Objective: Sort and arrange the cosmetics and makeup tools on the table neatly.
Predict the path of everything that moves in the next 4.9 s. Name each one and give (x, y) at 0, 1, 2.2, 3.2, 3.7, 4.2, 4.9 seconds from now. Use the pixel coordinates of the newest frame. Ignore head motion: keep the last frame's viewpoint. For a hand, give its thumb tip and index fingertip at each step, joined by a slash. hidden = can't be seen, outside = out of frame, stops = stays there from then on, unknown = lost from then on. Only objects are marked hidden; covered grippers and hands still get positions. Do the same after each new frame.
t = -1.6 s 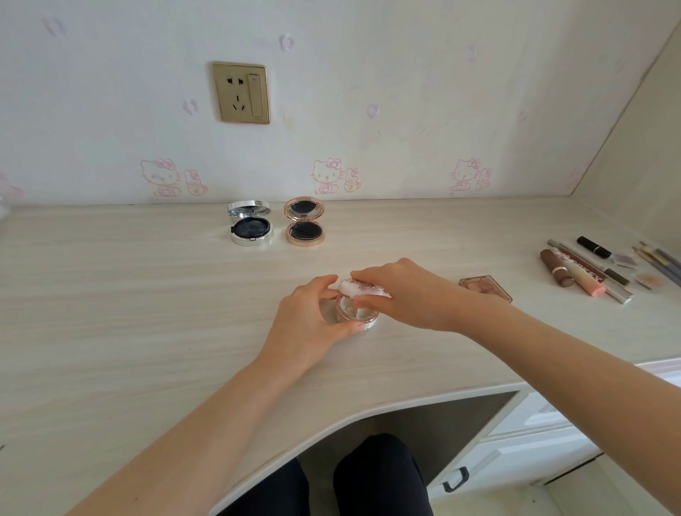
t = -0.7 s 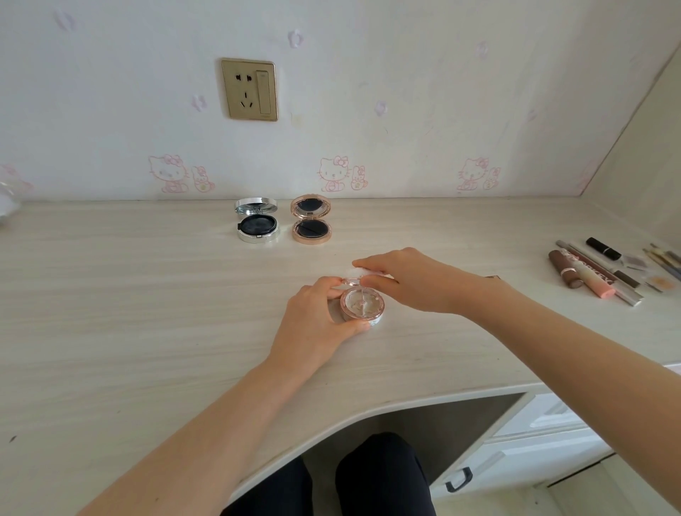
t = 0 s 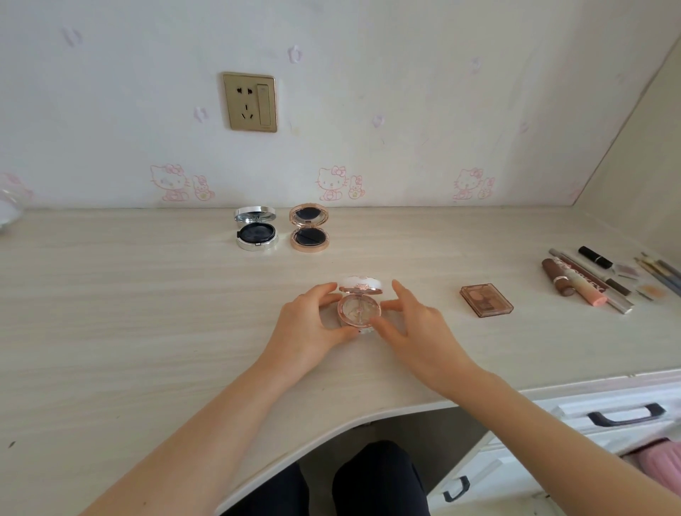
small white and rose-gold round compact: (359, 305) (365, 246) (355, 230) stops
brown four-color eyeshadow palette: (486, 300) (486, 300) (486, 300) (488, 299) (496, 296) (478, 301) (350, 309)
left hand: (363, 331)/(336, 279) (365, 257)/(351, 239) (367, 258)/(369, 238) (481, 294)/(459, 290) (487, 304)/(475, 278) (456, 295)/(450, 278) (340, 301)/(336, 294)
right hand: (370, 314)/(390, 274) (369, 259)/(369, 253) (394, 245)/(398, 227) (503, 298)/(502, 314) (502, 302)/(503, 301) (486, 298)/(491, 285) (365, 313)/(355, 278)

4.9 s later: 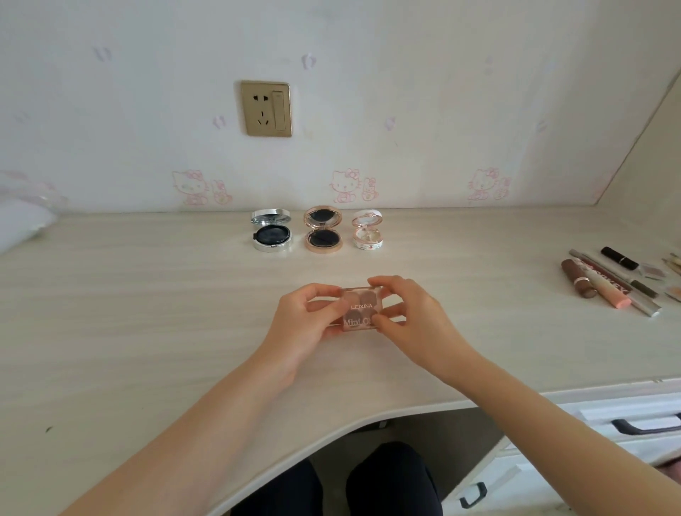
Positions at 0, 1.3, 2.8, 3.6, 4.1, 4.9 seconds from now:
brown four-color eyeshadow palette: (361, 309) (337, 304) (363, 314) (363, 314) (362, 314) (274, 274)
left hand: (352, 301)/(347, 294) (326, 286)/(349, 294) (346, 331)/(347, 322) (347, 331)/(351, 308) (344, 324)/(353, 304) (255, 286)/(263, 274)
right hand: (376, 313)/(366, 278) (340, 313)/(332, 274) (361, 283)/(352, 285) (388, 301)/(392, 272) (380, 330)/(374, 305) (291, 281)/(290, 273)

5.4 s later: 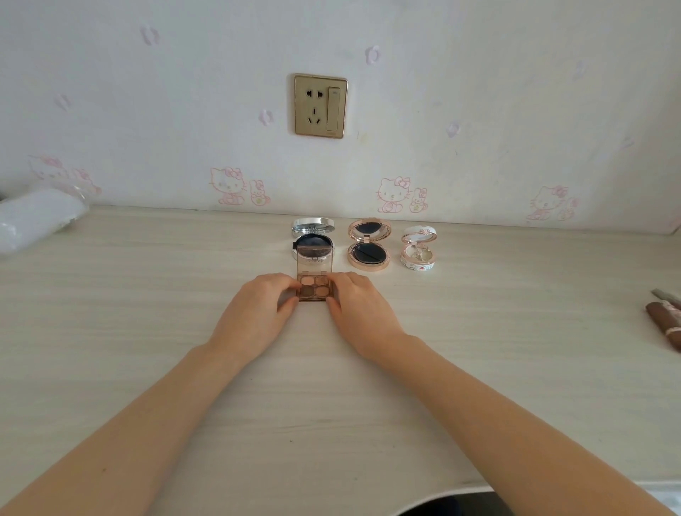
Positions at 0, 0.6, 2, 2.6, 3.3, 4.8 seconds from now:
mauve single eyeshadow in clear square case: hidden hidden outside outside outside (666, 369)
left hand: (292, 297)/(302, 286) (324, 314)/(332, 295) (668, 327)/(670, 319) outside outside (614, 348)/(614, 340)
right hand: (332, 295)/(328, 276) (390, 318)/(384, 289) outside outside outside (647, 366)/(653, 342)

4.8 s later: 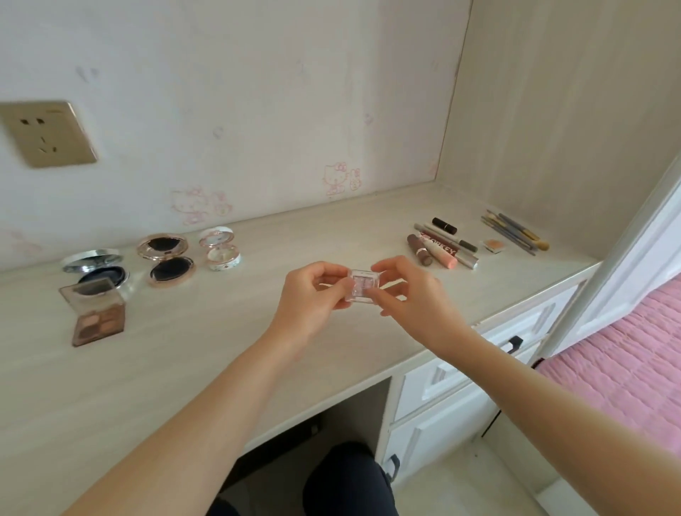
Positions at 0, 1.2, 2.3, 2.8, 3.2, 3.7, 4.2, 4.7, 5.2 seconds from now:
mauve single eyeshadow in clear square case: (363, 286) (230, 327) (222, 322) (222, 320) (215, 333) (204, 347) (207, 344) (208, 343) (190, 321)
left hand: (349, 283)/(350, 276) (217, 321)/(244, 318) (216, 329)/(229, 311) (211, 325)/(221, 306) (207, 342)/(206, 319) (197, 357)/(192, 350) (198, 359)/(192, 354) (195, 358)/(192, 352) (174, 332)/(172, 329)
right hand: (367, 288)/(371, 269) (227, 344)/(236, 310) (205, 337)/(216, 302) (229, 324)/(226, 297) (227, 307)/(225, 309) (201, 320)/(190, 321) (205, 314)/(188, 320) (223, 348)/(228, 335) (204, 325)/(210, 323)

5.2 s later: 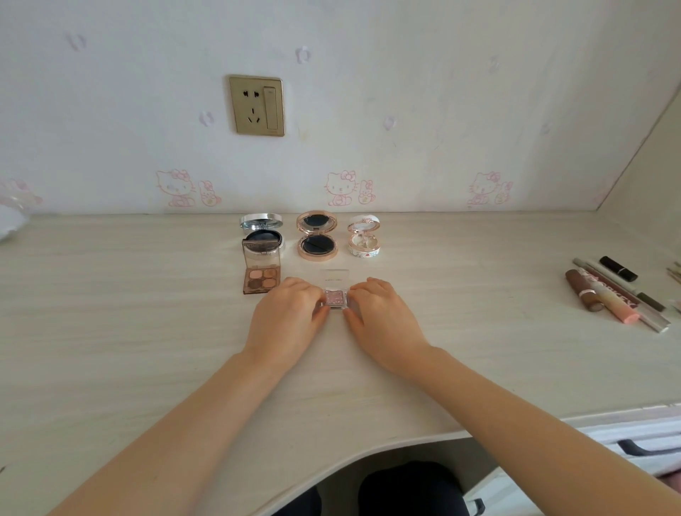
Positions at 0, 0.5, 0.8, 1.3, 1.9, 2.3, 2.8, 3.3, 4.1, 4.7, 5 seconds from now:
mauve single eyeshadow in clear square case: (335, 298) (321, 279) stops
orange single eyeshadow in clear square case: outside outside outside outside outside outside outside outside (671, 316) (512, 318) (451, 320)
left hand: (326, 305)/(324, 302) (312, 285)/(309, 286) (311, 283)/(307, 283) (357, 304)/(358, 301) (561, 305)/(552, 306) (657, 294)/(652, 296) outside/(668, 286) outside/(679, 293) (657, 316)/(658, 301) (510, 311)/(502, 303) (447, 301)/(439, 299)
right hand: (350, 305)/(350, 305) (337, 286)/(338, 287) (334, 282)/(336, 282) (401, 298)/(396, 279) (637, 336)/(630, 310) outside outside outside outside (523, 329)/(526, 295) (445, 335)/(447, 297)

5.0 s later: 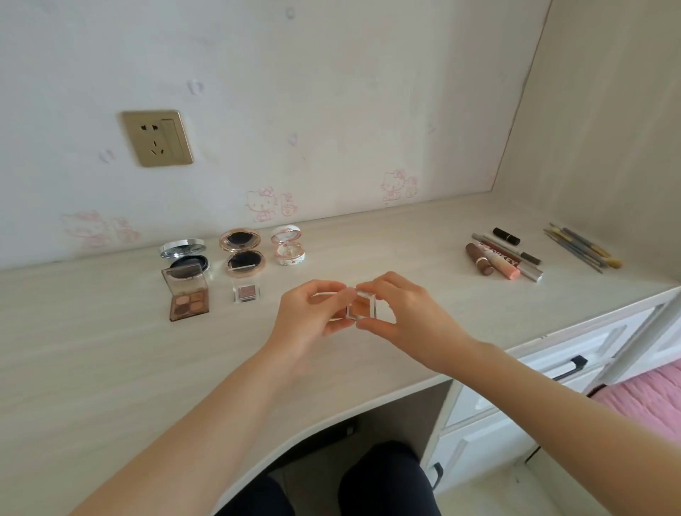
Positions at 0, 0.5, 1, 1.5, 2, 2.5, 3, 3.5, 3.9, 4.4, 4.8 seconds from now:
orange single eyeshadow in clear square case: (361, 305) (312, 311) (303, 314) (312, 318) (315, 327) (316, 327) (317, 326) (304, 298) (297, 285) (295, 282) hidden
left hand: (352, 289)/(349, 289) (302, 303)/(319, 305) (292, 308)/(309, 312) (299, 318)/(295, 296) (306, 339)/(309, 330) (306, 340)/(308, 329) (307, 338)/(312, 328) (292, 307)/(297, 305) (287, 289)/(287, 292) (286, 288)/(286, 286) (315, 292)/(315, 282)
right hand: (355, 319)/(354, 286) (310, 324)/(310, 292) (316, 308)/(304, 299) (323, 294)/(326, 305) (314, 303)/(314, 307) (322, 298)/(317, 284) (334, 333)/(337, 317) (317, 300)/(319, 293) (310, 286)/(312, 282) (308, 282)/(311, 276) (351, 285)/(348, 269)

